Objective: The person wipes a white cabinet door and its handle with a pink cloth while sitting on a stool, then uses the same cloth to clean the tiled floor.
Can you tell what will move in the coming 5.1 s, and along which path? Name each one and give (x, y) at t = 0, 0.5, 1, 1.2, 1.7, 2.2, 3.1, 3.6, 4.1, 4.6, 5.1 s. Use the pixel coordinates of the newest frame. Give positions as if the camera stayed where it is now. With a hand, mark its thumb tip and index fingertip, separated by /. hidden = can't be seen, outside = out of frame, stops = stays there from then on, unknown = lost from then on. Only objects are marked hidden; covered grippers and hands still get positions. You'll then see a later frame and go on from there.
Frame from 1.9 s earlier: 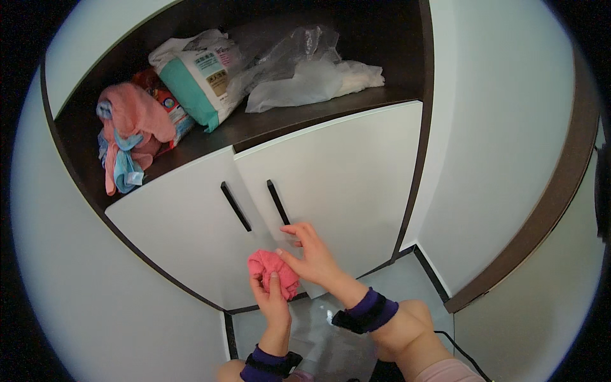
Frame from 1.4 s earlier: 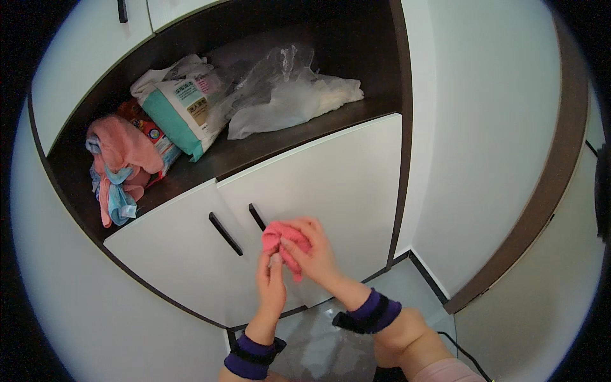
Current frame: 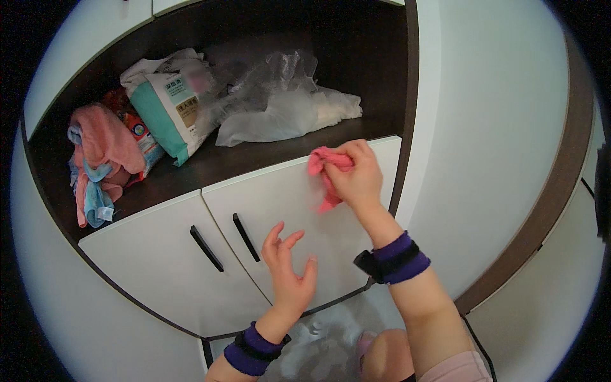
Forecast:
pink cloth: (328, 170) (347, 165) (344, 158) (315, 167) (263, 182) (341, 157) (379, 152) (394, 193) (347, 223) (261, 196) (275, 277)
left hand: (306, 258)/(297, 234) (321, 245)/(317, 216) (319, 248)/(313, 216) (332, 227)/(322, 193) (310, 233)/(278, 201) (302, 252)/(292, 220) (328, 246)/(322, 219) (333, 277)/(333, 256) (317, 298)/(315, 280) (290, 306)/(282, 290) (272, 315)/(263, 302)
right hand: (332, 162)/(338, 155) (343, 163)/(348, 155) (342, 153)/(346, 147) (324, 156)/(328, 147) (269, 182)/(271, 170) (339, 153)/(342, 145) (377, 146)/(378, 134) (396, 193)/(397, 183) (352, 228)/(357, 218) (262, 209)/(259, 199) (278, 286)/(276, 279)

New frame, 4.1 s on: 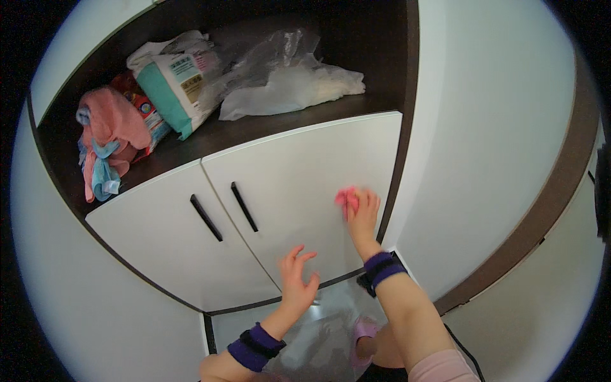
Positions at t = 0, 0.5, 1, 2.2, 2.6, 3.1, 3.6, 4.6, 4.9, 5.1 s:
pink cloth: (347, 200) (262, 170) (276, 252) (185, 239) (218, 250) (200, 232) (269, 302) (306, 354) (305, 365) (307, 366)
left hand: (314, 273)/(312, 254) (287, 280)/(280, 264) (270, 290)/(262, 276) (191, 247)/(178, 233) (231, 258)/(230, 241) (209, 239)/(192, 224) (276, 312)/(282, 304) (289, 345)/(295, 344) (289, 343)/(299, 339) (280, 351)/(289, 340)
right hand: (352, 205)/(358, 196) (263, 183)/(259, 172) (278, 260)/(276, 253) (232, 271)/(221, 257) (275, 281)/(263, 282) (289, 285)/(279, 288) (298, 300)/(291, 305) (309, 350)/(319, 344) (298, 365)/(309, 347) (303, 365)/(305, 351)

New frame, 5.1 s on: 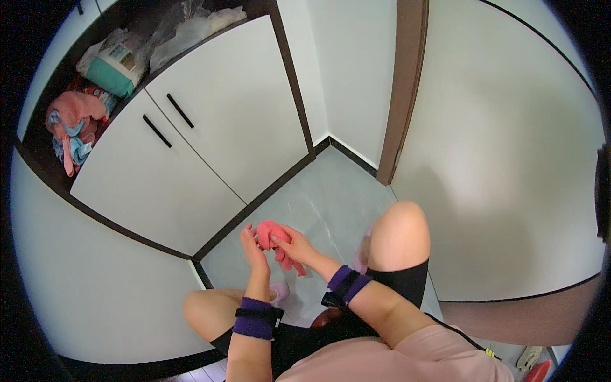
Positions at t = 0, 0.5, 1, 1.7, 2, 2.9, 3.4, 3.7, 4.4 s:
pink cloth: (277, 243) (322, 239) (368, 215) (360, 196) (328, 187) (311, 196) (278, 238) (297, 239) (274, 232)
left hand: (246, 229)/(253, 223) (314, 248)/(312, 247) (360, 236)/(356, 229) (357, 232)/(359, 221) (331, 217)/(331, 205) (330, 234)/(328, 225) (280, 261)/(280, 250) (302, 237)/(296, 224) (270, 230)/(266, 219)
right hand: (273, 242)/(272, 232) (336, 219)/(325, 223) (373, 198)/(377, 200) (353, 186)/(361, 174) (321, 180)/(324, 168) (303, 199)/(301, 187) (275, 245)/(269, 235) (305, 252)/(300, 238) (274, 243)/(272, 227)

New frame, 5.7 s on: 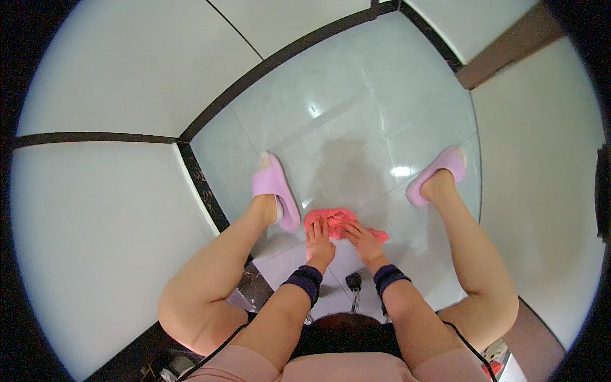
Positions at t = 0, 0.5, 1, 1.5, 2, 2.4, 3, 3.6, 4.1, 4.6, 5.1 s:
pink cloth: (339, 224) (351, 223) (352, 176) (345, 133) (399, 70) (438, 140) (377, 230) (355, 140) (364, 88) (392, 66) (457, 143)
left hand: (331, 238)/(321, 213) (345, 228)/(338, 223) (337, 179)/(327, 176) (349, 182)/(339, 161) (395, 103)/(388, 79) (416, 172)/(426, 147) (345, 241)/(364, 235) (368, 200)/(362, 174) (389, 146)/(374, 120) (398, 112)/(392, 86) (436, 169)/(445, 163)
right hand: (350, 244)/(341, 234) (364, 224)/(359, 218) (370, 164)/(369, 155) (333, 155)/(329, 130) (392, 75)/(399, 57) (432, 144)/(450, 133) (363, 246)/(386, 232) (347, 156)/(346, 132) (356, 92)/(357, 74) (380, 60)/(391, 44) (456, 133)/(479, 129)

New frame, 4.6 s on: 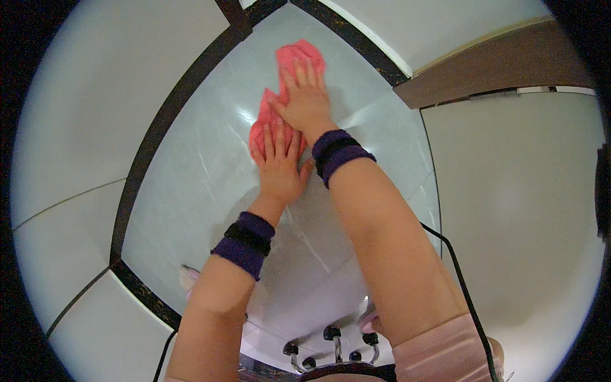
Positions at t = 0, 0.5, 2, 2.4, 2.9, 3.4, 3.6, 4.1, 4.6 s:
pink cloth: (287, 99) (389, 177) (325, 326) (330, 329) (335, 300) (378, 233) (381, 226) (274, 210) (269, 253)
left hand: (306, 160)/(292, 128) (367, 217)/(377, 204) (313, 333)/(327, 327) (333, 360)/(366, 354) (347, 292)/(352, 273) (378, 245)/(386, 222) (391, 238)/(398, 215) (290, 212)/(273, 190) (285, 253)/(267, 238)
right hand: (269, 97)/(282, 65) (387, 163)/(417, 150) (337, 291)/(335, 281) (319, 309)/(319, 292) (333, 300)/(331, 285) (353, 262)/(381, 252) (345, 248)/(372, 236) (278, 253)/(281, 229) (282, 287)/(281, 268)

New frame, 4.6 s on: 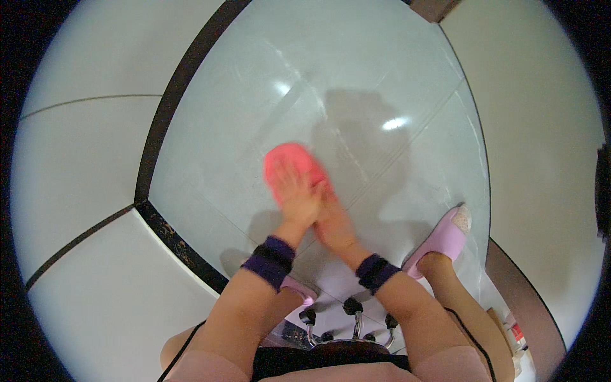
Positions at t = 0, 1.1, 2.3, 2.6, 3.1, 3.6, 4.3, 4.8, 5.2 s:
pink cloth: (298, 181) (305, 199) (313, 189) (318, 185) (305, 214) (317, 191) (225, 114) (191, 176) (187, 188)
left hand: (316, 181)/(297, 166) (318, 209)/(306, 190) (323, 201)/(323, 182) (325, 191)/(326, 170) (308, 220)/(307, 201) (333, 200)/(329, 184) (238, 101)/(226, 90) (197, 168)/(184, 161) (199, 179)/(182, 175)
right hand: (312, 224)/(311, 199) (318, 249)/(312, 230) (316, 231)/(318, 211) (315, 233)/(316, 214) (310, 257)/(306, 240) (318, 237)/(320, 215) (237, 149)/(233, 119) (212, 205)/(203, 183) (220, 201)/(206, 195)

